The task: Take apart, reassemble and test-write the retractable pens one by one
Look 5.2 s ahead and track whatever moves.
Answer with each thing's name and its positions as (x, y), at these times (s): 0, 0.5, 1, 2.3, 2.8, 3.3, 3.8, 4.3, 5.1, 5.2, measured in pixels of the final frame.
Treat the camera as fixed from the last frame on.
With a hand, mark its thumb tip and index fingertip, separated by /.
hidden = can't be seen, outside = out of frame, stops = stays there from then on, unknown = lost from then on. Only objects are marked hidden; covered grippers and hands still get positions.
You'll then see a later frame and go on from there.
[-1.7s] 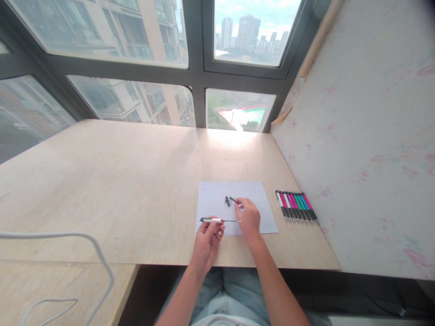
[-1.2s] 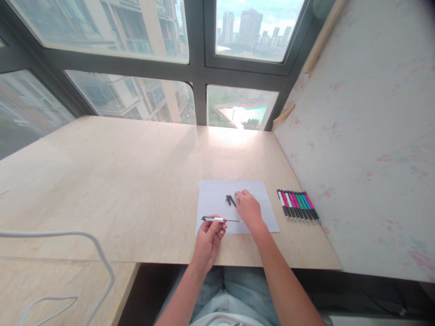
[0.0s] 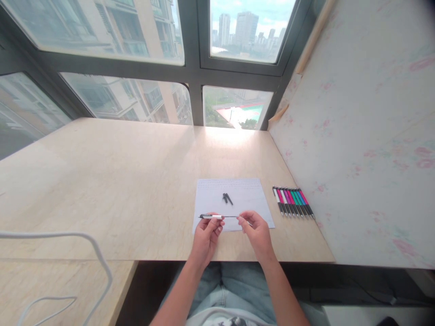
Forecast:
thin black pen tube: (229, 199) (229, 199) (230, 199) (232, 219) stops
right hand: (239, 218)/(239, 219) (234, 221)/(233, 216) (235, 203)/(233, 203) (237, 222)/(236, 221) (240, 220)/(236, 214) (238, 221)/(236, 227) (237, 222)/(237, 229) (237, 221)/(238, 233) (237, 222)/(237, 230) (236, 223)/(236, 228)

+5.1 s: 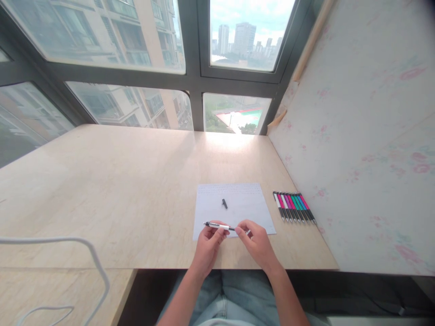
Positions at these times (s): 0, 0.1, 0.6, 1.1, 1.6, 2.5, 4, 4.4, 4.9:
right hand: (238, 228)/(238, 237) (237, 229)/(237, 234) (236, 229)/(237, 237) (236, 229)/(237, 240) (235, 231)/(235, 235) (231, 215)/(226, 206) (229, 211)/(224, 202) (230, 208)/(227, 201) (231, 205)/(228, 202)

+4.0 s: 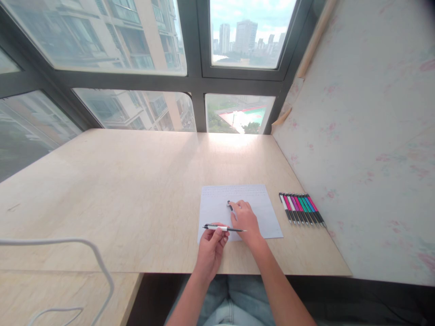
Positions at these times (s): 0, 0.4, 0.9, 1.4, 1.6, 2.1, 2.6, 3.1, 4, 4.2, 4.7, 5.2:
black rubber pen grip: (230, 205) (232, 204) (232, 203) (249, 218) (255, 225) (252, 227) (239, 229) (233, 228) stops
silver pen tip cone: (228, 207) (228, 207) (228, 207) (228, 207) (228, 207) (228, 207) (228, 207) (228, 207) (249, 228) (246, 227) (245, 226) (242, 229)
right hand: (234, 214)/(229, 204) (235, 210)/(231, 203) (236, 207)/(232, 204) (251, 222)/(249, 219) (257, 227)/(254, 225) (255, 229)/(252, 226) (240, 230)/(238, 230) (236, 209)/(231, 208) (251, 227)/(248, 225) (249, 229)/(246, 227) (248, 227)/(246, 225) (243, 230)/(241, 228)

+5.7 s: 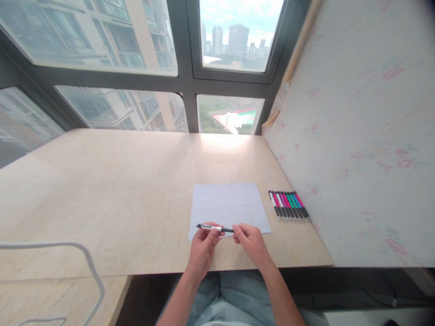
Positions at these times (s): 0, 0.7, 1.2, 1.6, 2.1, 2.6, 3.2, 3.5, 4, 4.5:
white retractable pen body: (213, 227) (211, 226) (215, 228) (211, 226) (213, 225) (214, 226) (228, 219) (231, 223) (237, 223) (241, 218)
black rubber pen grip: (227, 230) (225, 228) (228, 231) (225, 227) (226, 230) (227, 232) (227, 234) (226, 238) (232, 239) (233, 232)
silver pen tip cone: (235, 232) (232, 228) (237, 233) (232, 229) hidden hidden (225, 244) (224, 248) (229, 250) (233, 242)
left hand: (217, 230)/(216, 227) (214, 228)/(214, 225) (217, 230)/(218, 227) (214, 227)/(214, 225) (215, 227)/(215, 224) (216, 229)/(216, 224) (219, 230)/(220, 225) (226, 236)/(225, 225) (231, 238)/(230, 229) (232, 240)/(230, 232)
right hand: (235, 226)/(235, 241) (232, 230)/(231, 232) (236, 225)/(233, 223) (233, 229)/(232, 236) (234, 228)/(236, 244) (234, 230)/(235, 244) (228, 239)/(224, 240) (228, 242)/(226, 248) (235, 226)/(241, 206) (236, 226)/(250, 204)

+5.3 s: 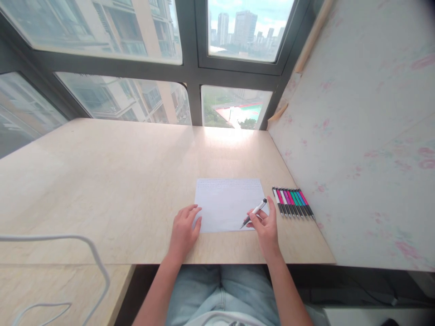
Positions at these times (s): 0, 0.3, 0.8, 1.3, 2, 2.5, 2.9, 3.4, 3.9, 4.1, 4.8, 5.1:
white retractable pen body: (256, 210) (261, 210) (257, 212) (258, 212) (256, 202) (218, 196) (219, 197) (218, 197) (218, 197) (217, 197) (231, 190) (227, 183)
black rubber pen grip: (247, 221) (251, 219) (247, 221) (247, 221) (246, 212) (208, 194) (208, 195) (208, 197) (208, 196) (208, 195) (219, 190) (224, 199)
silver pen tip cone: (242, 226) (246, 224) (242, 227) (242, 226) (240, 217) (203, 194) (204, 195) (204, 197) (204, 195) (204, 195) (213, 189) (224, 206)
left hand: (200, 218)/(202, 210) (203, 220)/(206, 211) (203, 220)/(205, 211) (203, 219)/(205, 211) (203, 221)/(206, 211) (207, 226)/(207, 213) (206, 225)/(207, 214) stops
right hand: (253, 213)/(267, 199) (258, 213)/(269, 202) (254, 216)/(268, 201) (254, 215)/(268, 202) (243, 199)/(245, 200) (206, 190)/(206, 196) (207, 190)/(207, 200) (207, 191)/(207, 201) (207, 191)/(208, 200) (207, 191)/(209, 200) (220, 183)/(216, 191) (221, 182)/(223, 179)

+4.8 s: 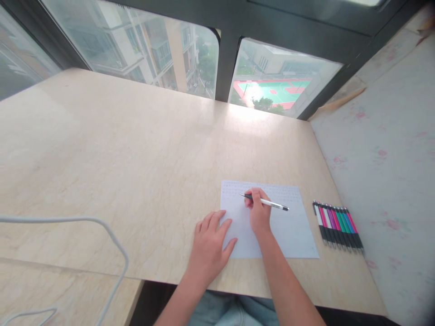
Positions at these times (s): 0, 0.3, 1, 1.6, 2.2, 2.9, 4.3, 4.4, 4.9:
white retractable pen body: (269, 203) (265, 191) (320, 243) (317, 230) (311, 228) (311, 218) (320, 213) (320, 214) (328, 219)
black rubber pen grip: (251, 197) (258, 212) (309, 266) (316, 243) (312, 243) (311, 230) (320, 227) (320, 227) (331, 236)
silver pen tip cone: (243, 195) (256, 220) (303, 272) hidden hidden hidden hidden hidden (335, 247)
left hand: (231, 238)/(232, 223) (229, 235)/(231, 222) (228, 230)/(229, 217) stops
right hand: (254, 189)/(247, 198) (257, 190)/(257, 182) (312, 233)/(314, 218) (313, 237)/(313, 223) (312, 241)/(310, 239) (316, 230)/(313, 225) (318, 225)/(317, 226) (318, 225)/(317, 226) (305, 227)/(300, 237)

